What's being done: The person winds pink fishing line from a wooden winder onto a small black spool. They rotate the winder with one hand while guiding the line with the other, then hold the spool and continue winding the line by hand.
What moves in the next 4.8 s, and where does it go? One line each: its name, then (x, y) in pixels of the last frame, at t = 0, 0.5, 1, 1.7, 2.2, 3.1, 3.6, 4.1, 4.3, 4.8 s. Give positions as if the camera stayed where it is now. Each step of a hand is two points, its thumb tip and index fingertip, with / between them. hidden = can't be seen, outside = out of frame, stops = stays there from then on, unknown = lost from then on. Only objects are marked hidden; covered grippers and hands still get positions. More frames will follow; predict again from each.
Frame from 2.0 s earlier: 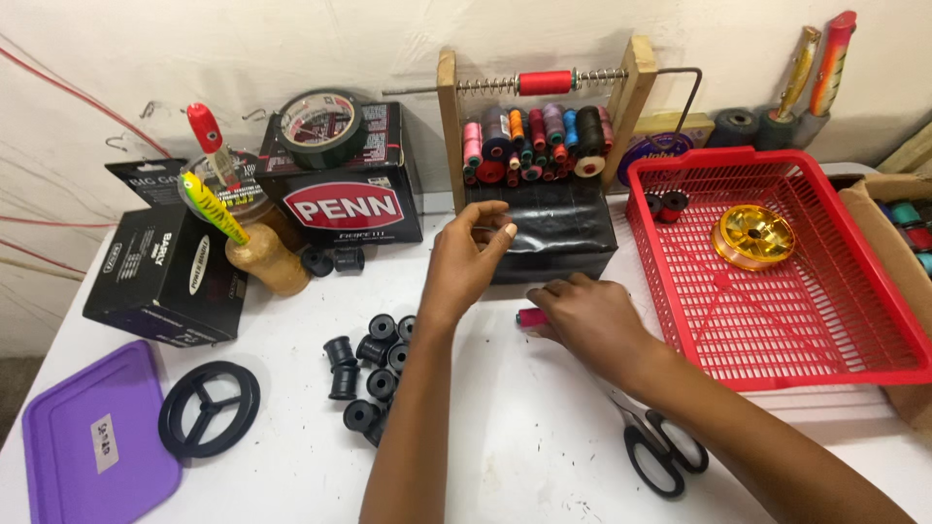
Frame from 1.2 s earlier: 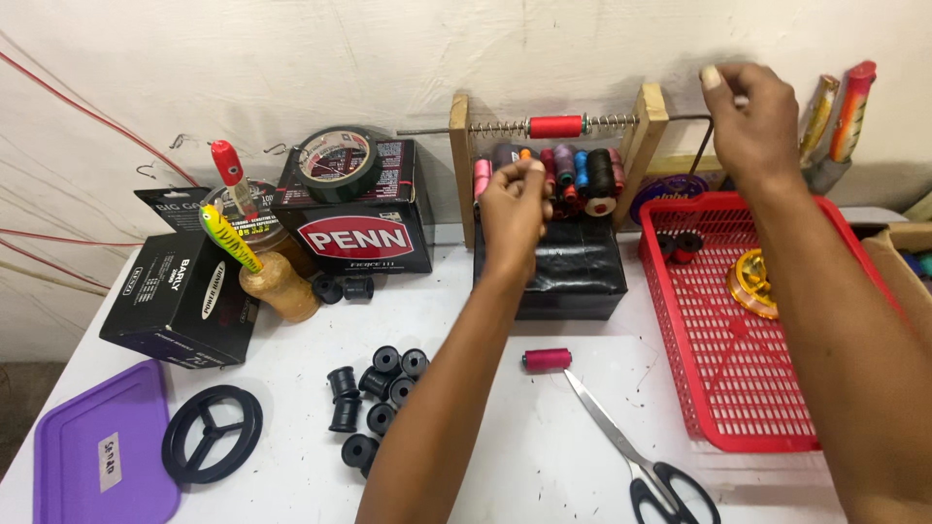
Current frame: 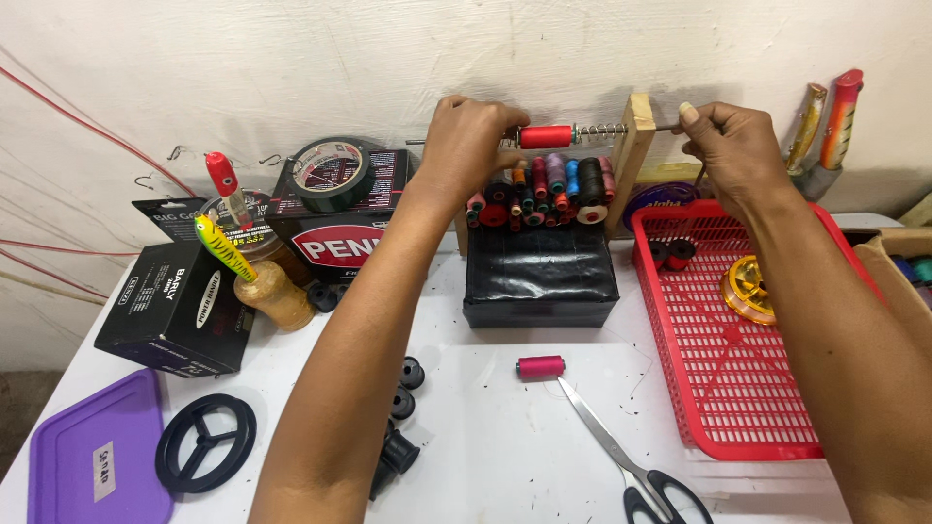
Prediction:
metal crank rod: (609, 130) (662, 127) (668, 128) (671, 126) (671, 125) (670, 126) (669, 128) (676, 127) (675, 126) (670, 122)
left hand: (526, 163)/(516, 138) (529, 156)/(523, 134) (532, 150)/(520, 133) (533, 147)/(524, 132) (441, 87)/(428, 129) (455, 127)/(436, 156) (457, 123)/(432, 146) (461, 122)/(445, 141) (454, 124)/(446, 158) (462, 141)/(446, 139)
right hand: (679, 109)/(677, 129) (705, 106)/(701, 127) (724, 105)/(719, 126) (728, 103)/(722, 130) (730, 102)/(725, 126) (737, 115)/(720, 103) (724, 122)/(719, 139) (776, 112)/(747, 107) (836, 147)/(787, 90) (733, 95)/(717, 99)

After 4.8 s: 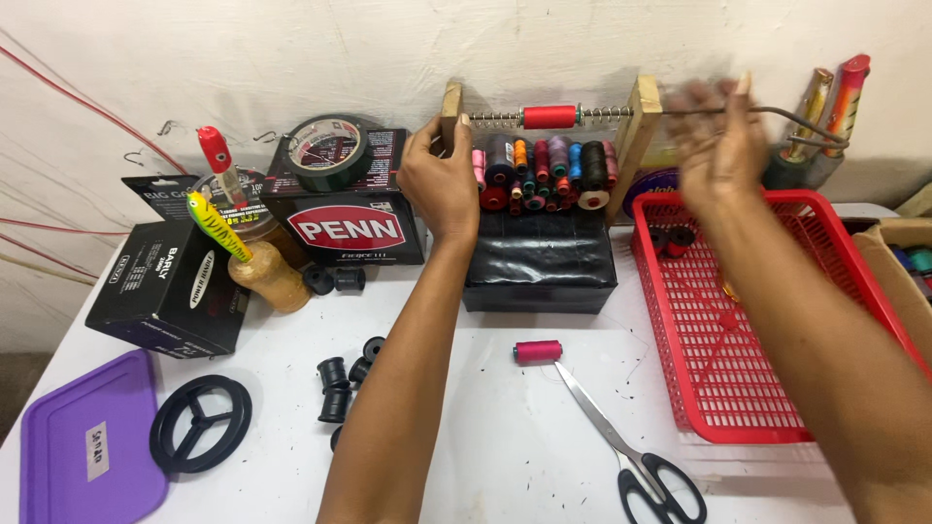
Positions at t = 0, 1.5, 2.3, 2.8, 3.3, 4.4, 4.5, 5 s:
metal crank rod: (674, 112) (674, 112) (674, 112) (633, 105) (705, 111) (697, 109) stops
left hand: (462, 120)/(445, 117) (470, 132)/(440, 119) (458, 127)/(427, 115) (474, 133)/(400, 108) (473, 134)/(446, 113) (540, 140)/(549, 73) (536, 126)/(547, 90) (536, 132)/(535, 101)
right hand: (738, 78)/(721, 82) (697, 82)/(671, 100) unknown

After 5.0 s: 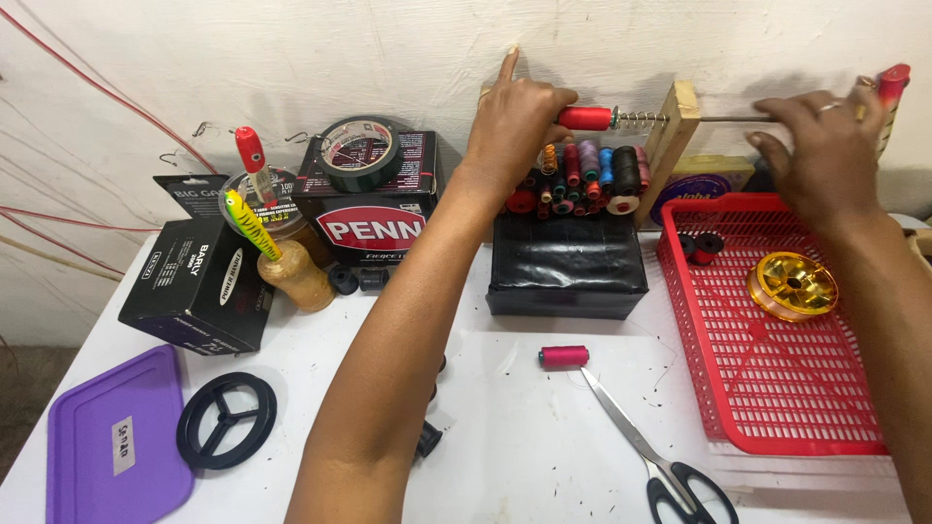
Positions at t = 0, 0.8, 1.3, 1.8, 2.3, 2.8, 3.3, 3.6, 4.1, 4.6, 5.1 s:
pink thread spool: (564, 357) (564, 357) (564, 357) (564, 357) (564, 357) (564, 357) (564, 357) (562, 358) (556, 268) (533, 109) (527, 109)
red thread spool: (584, 118) (583, 119) (582, 118) (560, 112) (557, 166) (639, 352) (633, 379) stops
left hand: (567, 138)/(568, 107) (529, 125)/(527, 104) (528, 117)/(561, 83) (536, 98)/(530, 107) (538, 171)/(537, 165) (615, 351)/(609, 351) (582, 365)/(574, 326) (552, 375)/(533, 359) (544, 281)/(523, 264) (522, 127)/(506, 103) (490, 106)/(492, 111)
right hand: (751, 136)/(759, 105) (746, 126)/(739, 115) (742, 123)/(738, 108) (744, 122)/(739, 108) (741, 123)/(738, 109) (743, 124)/(738, 110) (741, 123)/(738, 111) (741, 125)/(734, 115) (744, 122)/(739, 109) stops

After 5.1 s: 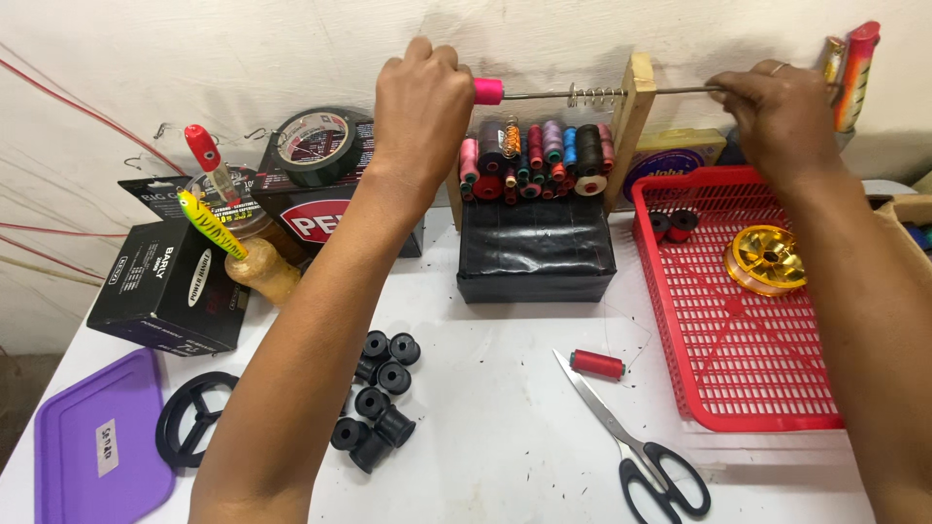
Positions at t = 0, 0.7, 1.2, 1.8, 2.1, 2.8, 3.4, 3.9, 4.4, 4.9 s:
pink thread spool: (484, 92) (486, 94) (530, 93) (539, 96) stops
left hand: (445, 90)/(447, 95) (477, 115)/(462, 90) (523, 111)/(506, 89) (493, 82)/(483, 12) (469, 88)/(456, 35) (503, 75)/(524, 46) (480, 57)/(506, 42) (514, 66)/(508, 48) (526, 68)/(511, 29) (496, 101)/(487, 60)
right hand: (715, 90)/(709, 75) (722, 93)/(716, 83) (722, 94)/(715, 82) (722, 95)/(715, 79) (722, 96)/(714, 82) (714, 102)/(719, 95) (719, 100)/(718, 91) (710, 97)/(722, 90) (711, 103)/(718, 93) (708, 101)/(720, 98)

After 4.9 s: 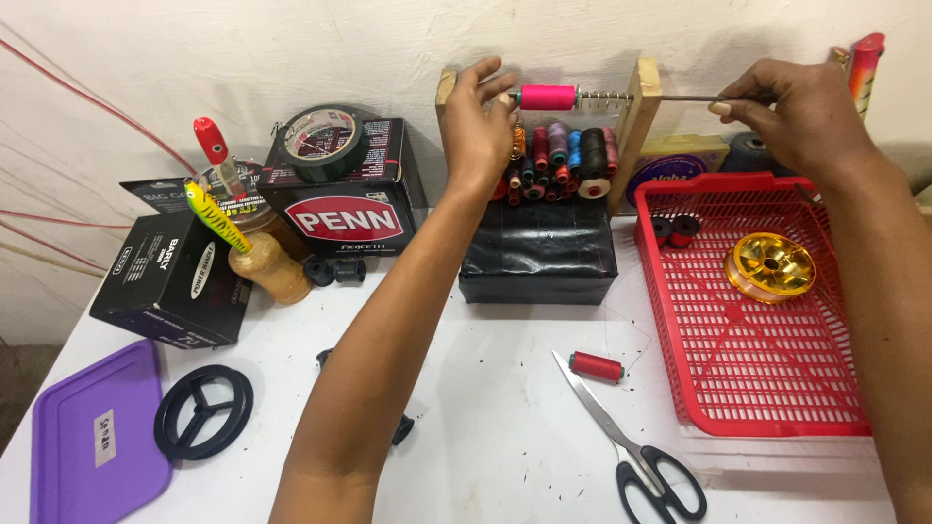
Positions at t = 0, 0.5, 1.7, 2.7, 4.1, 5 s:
metal coil spring: (518, 143) (518, 143) (518, 143) hidden (520, 133) (479, 98)
left hand: (504, 101)/(497, 60) (459, 104)/(460, 98) (493, 103)/(496, 111) (516, 104)/(515, 116) (539, 142)/(508, 148) (451, 106)/(464, 99)
right hand: (715, 107)/(727, 104) (715, 109)/(725, 100) (719, 107)/(730, 101) (719, 106)/(730, 101) (696, 106)/(706, 123) (698, 107)/(705, 120)

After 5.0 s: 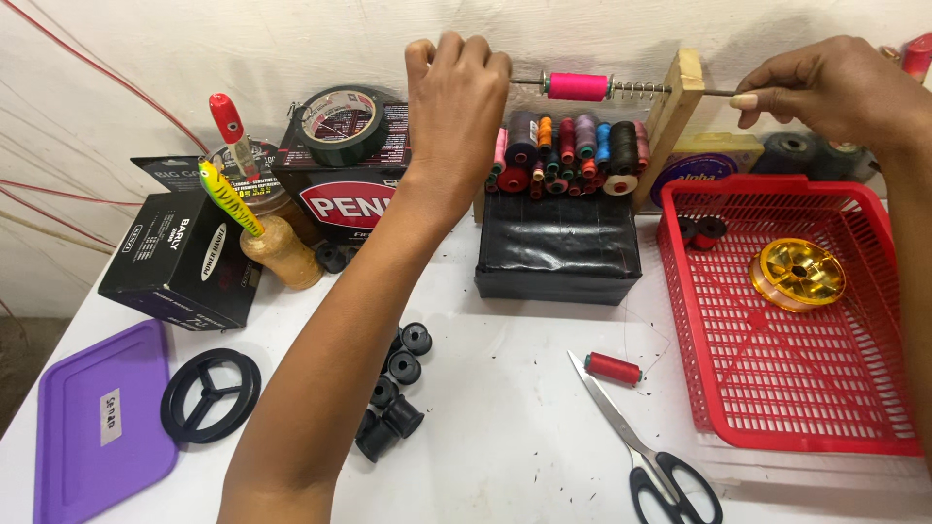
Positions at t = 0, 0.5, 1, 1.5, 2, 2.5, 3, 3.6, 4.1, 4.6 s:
metal coil spring: (507, 85) (482, 59) (530, 90) (530, 83) (523, 42) (523, 76) (509, 85) (530, 87) (530, 86) (531, 95)
left hand: (477, 91)/(492, 85) (482, 71)/(486, 39) (484, 84)/(491, 90) (493, 95)/(497, 88) (521, 79)/(533, 14) (501, 75)/(513, 68) (492, 83)/(492, 81) (513, 96)/(531, 52) (513, 96)/(525, 78) (505, 104)/(529, 86)
right hand: (738, 103)/(743, 118) (757, 100)/(757, 107) (765, 100)/(759, 110) (753, 100)/(755, 110) (754, 99)/(756, 111) (753, 103)/(761, 115) (751, 103)/(762, 117) (756, 99)/(758, 111) (741, 96)/(741, 108) (735, 99)/(732, 100)

